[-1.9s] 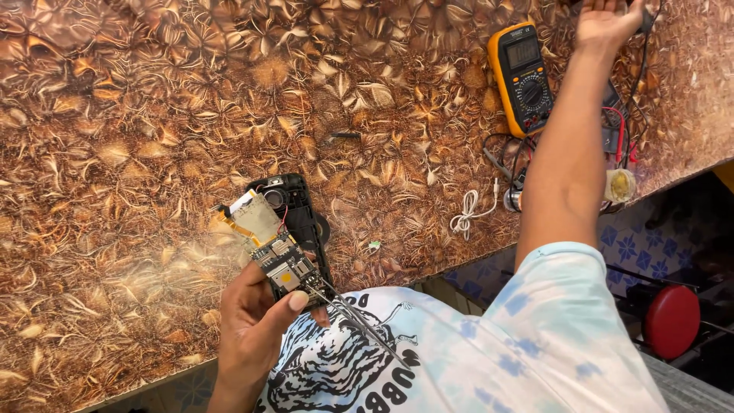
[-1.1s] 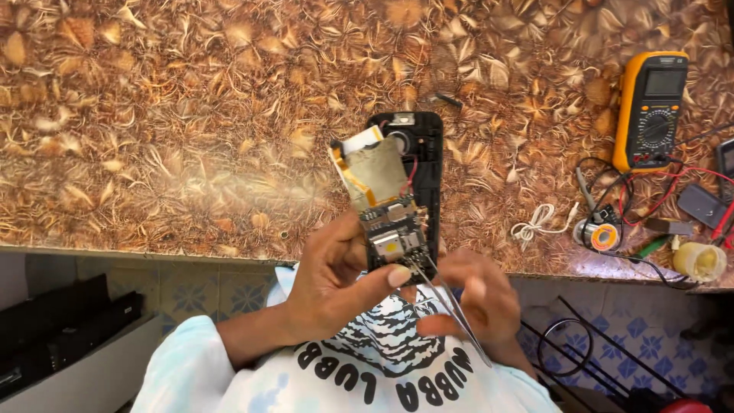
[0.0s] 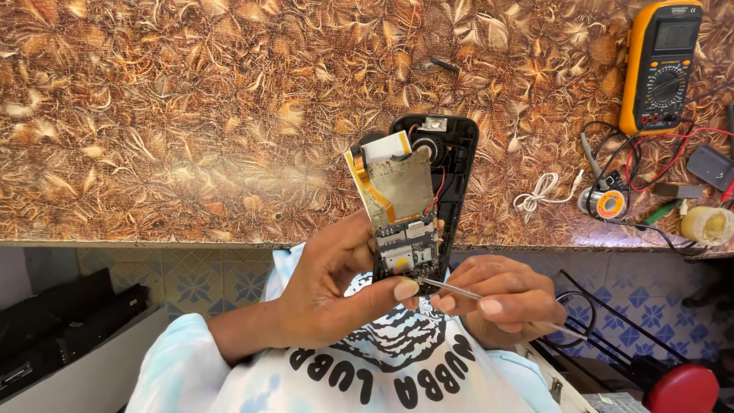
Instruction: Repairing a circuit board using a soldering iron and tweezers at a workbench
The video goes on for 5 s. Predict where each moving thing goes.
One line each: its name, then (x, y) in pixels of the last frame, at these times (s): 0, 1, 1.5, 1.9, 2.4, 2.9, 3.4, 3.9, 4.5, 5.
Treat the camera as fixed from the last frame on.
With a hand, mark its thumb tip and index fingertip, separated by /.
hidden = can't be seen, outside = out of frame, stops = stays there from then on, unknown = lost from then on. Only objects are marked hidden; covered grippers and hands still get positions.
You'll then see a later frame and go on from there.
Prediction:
opened black phone with circuit board: (408, 210) (431, 221) (443, 243) (444, 270) (441, 273) (454, 290) (469, 278) (471, 272) (468, 260) (466, 258)
metal tweezers: (500, 306) (506, 296) (509, 325) (517, 334) (536, 339) (562, 346) (581, 353) (570, 349) (558, 349) (544, 351)
left hand: (409, 284)/(376, 268) (418, 296)/(406, 277) (417, 309)/(413, 277) (419, 321)/(421, 279) (417, 322)/(419, 274) (417, 305)/(434, 267) (424, 299)/(443, 257) (424, 302)/(437, 255) (424, 304)/(423, 271) (421, 304)/(418, 273)
right hand: (509, 326)/(485, 302) (532, 311)/(505, 298) (496, 332)/(506, 332) (467, 333)/(513, 341) (537, 357)/(533, 344) (577, 367)/(541, 334) (555, 341)/(518, 335) (582, 370)/(550, 340) (529, 357)/(544, 331) (525, 348)/(534, 345)

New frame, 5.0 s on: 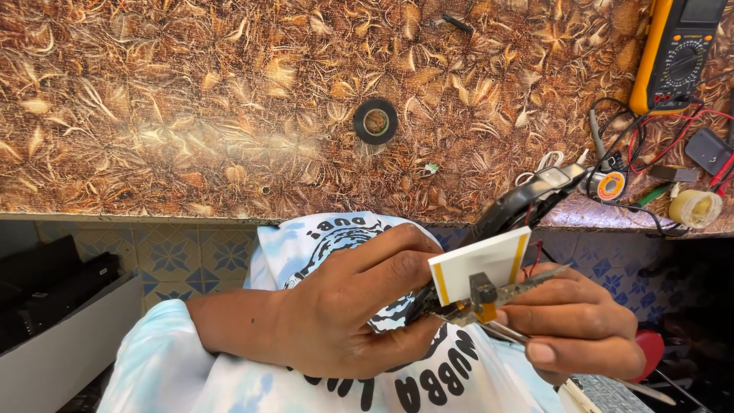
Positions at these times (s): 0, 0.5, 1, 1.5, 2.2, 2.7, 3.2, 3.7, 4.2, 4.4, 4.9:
opened black phone with circuit board: (495, 264) (497, 268) (496, 265) (503, 276) (508, 275) (488, 236) (463, 213) (449, 200) (442, 194) (440, 191) (447, 194)
metal tweezers: (562, 357) (559, 355) (562, 354) (582, 363) (585, 362) (575, 349) (562, 341) (543, 340) (538, 338) (544, 345) (547, 335)
left hand: (442, 313)/(440, 280) (442, 311)/(449, 278) (442, 311)/(446, 277) (441, 308)/(460, 264) (444, 309)/(466, 263) (448, 303)/(454, 262) (446, 296)/(470, 224) (447, 287)/(429, 270) (440, 277)/(386, 276) (443, 277)/(444, 236) (448, 284)/(451, 246)
right hand: (542, 353)/(551, 348) (533, 342)/(529, 337) (535, 343)/(534, 336) (514, 321)/(536, 335) (523, 315)/(545, 337) (534, 341)/(534, 327) (523, 339)/(520, 320) (494, 324)/(505, 311) (487, 317)/(498, 307) (491, 313)/(498, 304) (508, 327)/(509, 304)

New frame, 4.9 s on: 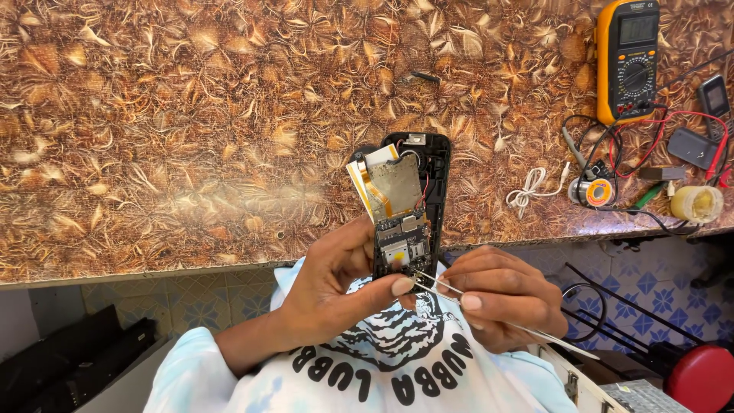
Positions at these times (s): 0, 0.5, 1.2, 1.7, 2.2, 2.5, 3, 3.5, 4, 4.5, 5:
opened black phone with circuit board: (401, 211) (407, 219) (417, 224) (414, 223) (410, 221) (407, 217) (404, 208) (402, 204) (403, 205) (401, 206) (397, 217)
metal tweezers: (505, 320) (515, 309) (504, 261) (499, 253) (498, 262) (501, 261) (508, 282) (502, 301) (499, 301) (512, 301) (547, 256)
left hand: (410, 283)/(414, 253) (408, 282)/(405, 271) (411, 283)/(426, 258) (410, 278)/(429, 245) (410, 273)/(426, 247) (408, 272)/(421, 253) (404, 263)/(417, 241) (403, 261)/(409, 245) (403, 263)/(404, 250) (402, 263)/(404, 253) (394, 275)/(405, 256)
right hand: (472, 318)/(470, 298) (496, 317)/(479, 297) (500, 271)/(472, 269) (501, 262)/(471, 264) (499, 270)/(471, 273) (508, 271)/(479, 271) (499, 295)/(477, 281) (482, 302)/(472, 288) (479, 297)/(470, 289) (495, 302)/(483, 291) (540, 265)/(529, 247)

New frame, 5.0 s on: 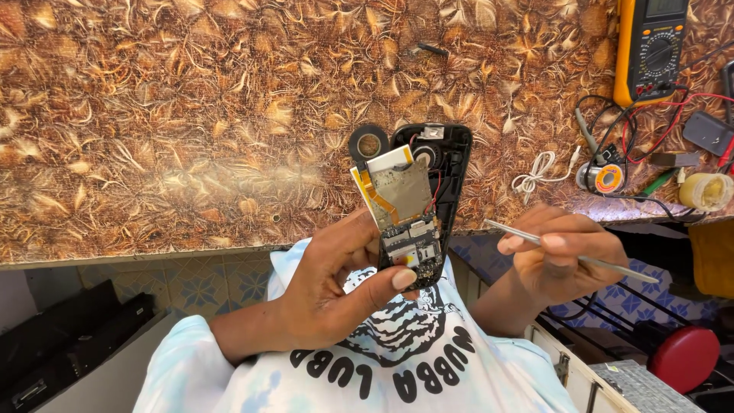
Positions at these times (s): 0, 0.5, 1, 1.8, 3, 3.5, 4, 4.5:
opened black phone with circuit board: (411, 209) (408, 211) (401, 193) (393, 167) (526, 164) (559, 149) (568, 150) (589, 152)
metal tweezers: (570, 252) (536, 191) (501, 132) (471, 144) hidden (462, 131) stops
left hand: (407, 273)/(418, 250) (403, 272)/(421, 234) (401, 253)/(404, 236) (399, 221)/(382, 221) (506, 211)/(492, 193) (537, 151)/(533, 137) (562, 159)/(546, 175) (592, 179)/(561, 198)
right hand: (561, 261)/(548, 241) (514, 184)/(510, 178) (486, 125)/(474, 142) (458, 142)/(472, 140) (550, 204)/(547, 194) (578, 172)/(568, 163) (607, 173)/(595, 166) (671, 172)/(690, 162)

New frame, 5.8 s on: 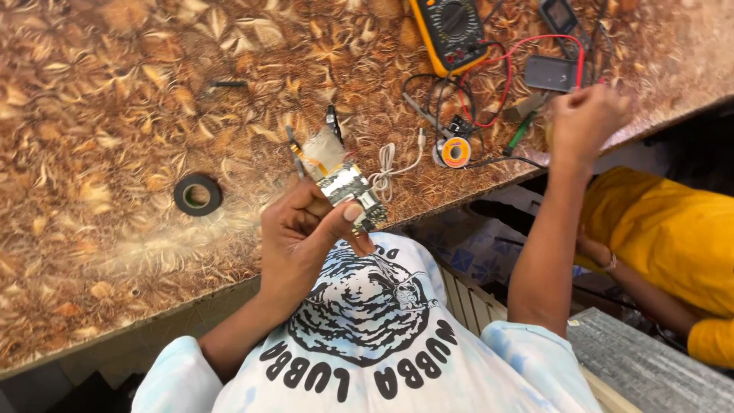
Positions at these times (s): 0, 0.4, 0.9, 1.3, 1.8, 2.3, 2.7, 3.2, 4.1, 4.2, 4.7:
opened black phone with circuit board: (338, 178) (361, 202) (375, 227) (377, 233) (371, 230) (366, 220) (367, 218) (365, 216) (363, 215) (362, 215) (369, 221)
small cream connector plug: hidden (489, 220) (434, 305) (430, 300) (440, 299) (430, 283) (428, 280) (433, 280) (419, 272) (417, 273) (421, 278)
left hand: (359, 212)/(342, 227) (389, 261)/(359, 262) (399, 285)/(384, 255) (400, 290)/(384, 255) (397, 285)/(382, 253) (401, 275)/(383, 244) (405, 275)/(386, 240) (404, 272)/(384, 240) (395, 265)/(381, 239) (392, 265)/(379, 244) (393, 273)/(382, 234)
right hand: (577, 100)/(578, 105) (498, 227)/(511, 207) (431, 312)/(462, 309) (426, 307)/(453, 307) (432, 304)/(462, 304) (422, 282)/(455, 303) (439, 276)/(448, 303) (454, 262)/(451, 304) (417, 283)/(434, 298) (415, 282)/(434, 298) (427, 288)/(438, 301)

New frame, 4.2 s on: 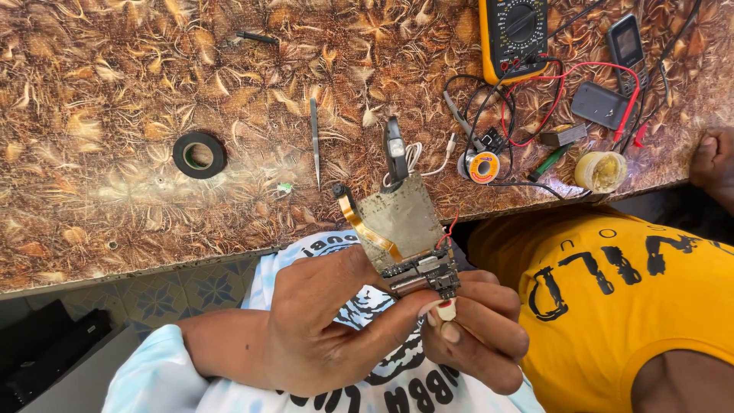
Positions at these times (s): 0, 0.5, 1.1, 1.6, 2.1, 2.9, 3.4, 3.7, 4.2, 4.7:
opened black phone with circuit board: (404, 235) (412, 246) (422, 251) (454, 232) (432, 230) (390, 213) (372, 199) (375, 182) (394, 241) (418, 257)
soldering iron: hidden hidden hidden hidden hidden hidden hidden outside (693, 328) (662, 318)
small cream connector plug: (446, 310) (448, 315) (447, 317) (443, 314) (434, 313) (415, 317) (409, 307) (410, 298) (399, 349) hidden
left hand: (428, 303)/(417, 274) (430, 316)/(425, 265) (427, 321)/(435, 281) (428, 314)/(424, 285) (417, 315)/(422, 283) (392, 269)/(382, 288) (382, 254)/(365, 273) (385, 245)/(360, 268) (395, 306)/(384, 300) (412, 325)/(390, 321)
right hand: (439, 316)/(456, 338) (450, 326)/(458, 341) (449, 328)/(453, 341) (444, 281)/(441, 337) (416, 309)/(435, 335) unknown

